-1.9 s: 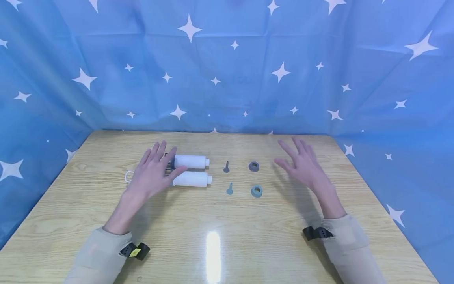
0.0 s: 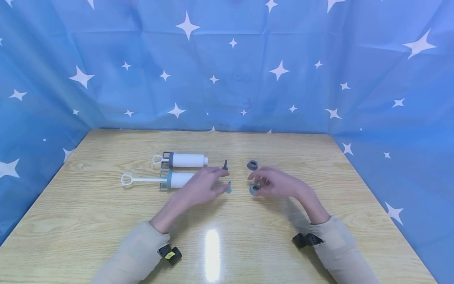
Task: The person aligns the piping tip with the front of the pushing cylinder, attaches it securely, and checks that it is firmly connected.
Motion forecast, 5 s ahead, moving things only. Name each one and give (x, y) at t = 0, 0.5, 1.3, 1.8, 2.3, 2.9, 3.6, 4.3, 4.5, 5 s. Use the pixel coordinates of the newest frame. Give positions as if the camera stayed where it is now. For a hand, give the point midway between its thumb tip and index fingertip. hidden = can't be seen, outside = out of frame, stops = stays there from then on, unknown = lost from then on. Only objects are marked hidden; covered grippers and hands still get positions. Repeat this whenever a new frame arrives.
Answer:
teal piping tip: (229, 189) (229, 188) (230, 180) (232, 173) (235, 173) (238, 176) (240, 175) (252, 172) (253, 172) (254, 181)
teal coupler ring: (254, 189) (253, 190) (252, 182) (251, 172) (248, 172) (247, 173) (246, 174) (245, 174) (245, 174) (242, 178)
left hand: (235, 181) (238, 187) (238, 180) (238, 176) (240, 175) (245, 178) (248, 181) (248, 177) stops
right hand: (257, 188) (258, 193) (258, 183) (257, 174) (255, 176) (255, 177) (254, 177) (254, 177) (252, 177) (249, 181)

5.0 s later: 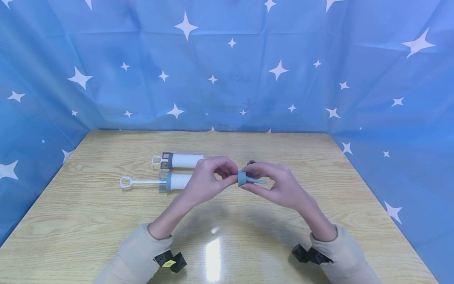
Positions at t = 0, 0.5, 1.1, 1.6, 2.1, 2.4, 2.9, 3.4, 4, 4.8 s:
teal piping tip: (254, 181) (254, 178) (256, 176) (258, 174) (258, 172) (258, 172) (258, 172) (258, 172) (259, 172) (254, 178)
white piping cylinder with teal collar and extended plunger: (182, 182) (182, 182) (182, 182) (182, 182) (182, 182) (187, 183) (187, 182) (194, 179) (203, 177) (209, 182)
left hand: (245, 177) (243, 177) (240, 177) (224, 179) (209, 179) (202, 181) (197, 183) (202, 179) (213, 177) (222, 183)
right hand: (249, 181) (247, 180) (250, 177) (252, 174) (254, 174) (254, 173) (253, 173) (254, 173) (255, 173) (249, 179)

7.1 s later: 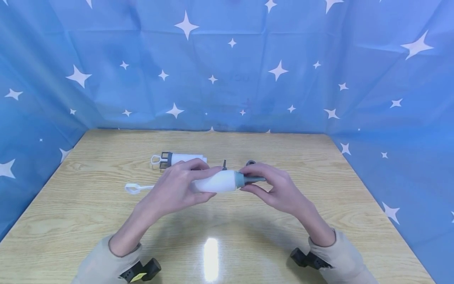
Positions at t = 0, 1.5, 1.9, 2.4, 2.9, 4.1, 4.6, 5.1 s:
teal piping tip: (253, 180) (258, 183) (255, 182) (255, 181) (258, 176) (253, 188) (250, 193) (248, 194)
teal coupler ring: (240, 180) (243, 184) (242, 182) (243, 182) (246, 178) (243, 188) (241, 193) (239, 194)
white piping cylinder with teal collar and extended plunger: (210, 182) (214, 185) (212, 185) (213, 184) (217, 182) (217, 189) (217, 194) (216, 195)
left hand: (223, 183) (227, 186) (226, 185) (226, 185) (230, 182) (218, 192) (217, 195) (216, 196)
right hand: (247, 181) (250, 183) (248, 185) (248, 184) (250, 180) (246, 190) (243, 197) (242, 199)

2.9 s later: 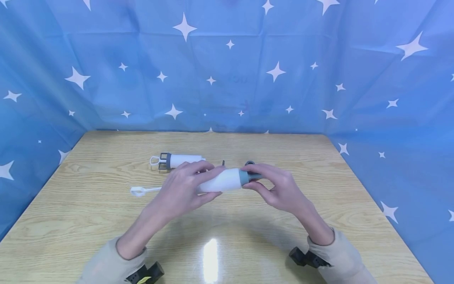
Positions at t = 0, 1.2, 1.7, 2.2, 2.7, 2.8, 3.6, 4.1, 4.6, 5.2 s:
teal piping tip: (256, 176) (252, 188) (249, 193) stops
teal coupler ring: (244, 177) (242, 188) (240, 193) stops
white piping cylinder with teal collar and extended plunger: (216, 182) (216, 189) (215, 194) stops
left hand: (228, 182) (216, 192) (216, 195) (214, 196) (215, 193) (215, 191) (218, 176) (219, 169) (226, 166) (230, 164)
right hand: (249, 179) (244, 190) (242, 197) (241, 199) (240, 196) (240, 194) (255, 168) (261, 161) (256, 162) (253, 165)

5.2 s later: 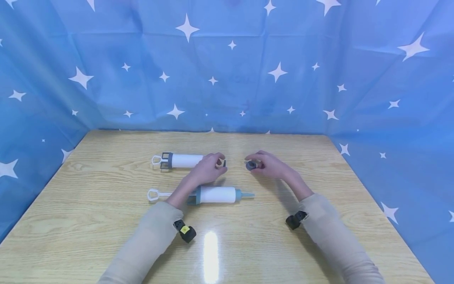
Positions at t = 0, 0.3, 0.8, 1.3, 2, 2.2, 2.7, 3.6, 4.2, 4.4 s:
dark gray piping tip: (224, 164) (224, 164) (225, 170) (222, 167) (226, 160) (226, 159) (229, 164) (235, 160) (243, 156) (243, 157)
dark gray coupler ring: (251, 165) (252, 166) (252, 167) (253, 166) (245, 158) (242, 157) (237, 158) stops
right hand: (254, 165) (255, 168) (256, 169) (258, 167) (250, 160) (247, 158) (243, 160) stops

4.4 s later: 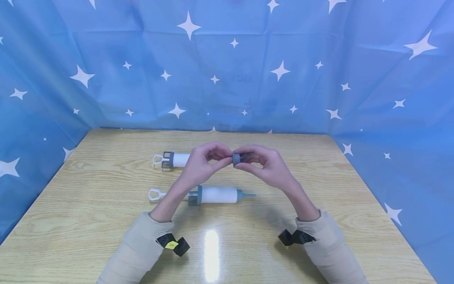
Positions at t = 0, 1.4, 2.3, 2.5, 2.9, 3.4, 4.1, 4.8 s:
dark gray piping tip: (245, 157) (247, 163) (249, 162) (249, 162) (250, 162) (253, 160) (258, 157) (257, 158)
dark gray coupler ring: (236, 159) (235, 162) (237, 161) (237, 161) (238, 160) (240, 158) stops
white piping cylinder with dark gray collar: (184, 160) (184, 160) (184, 160) (184, 160) (186, 161) (192, 158) (204, 151) (211, 157)
left hand: (238, 159) (233, 159) (206, 155) (200, 156) (192, 160) (198, 158) (209, 152) (220, 159)
right hand: (242, 161) (242, 164) (243, 162) (243, 162) (243, 162) (246, 160) (252, 156) (251, 160)

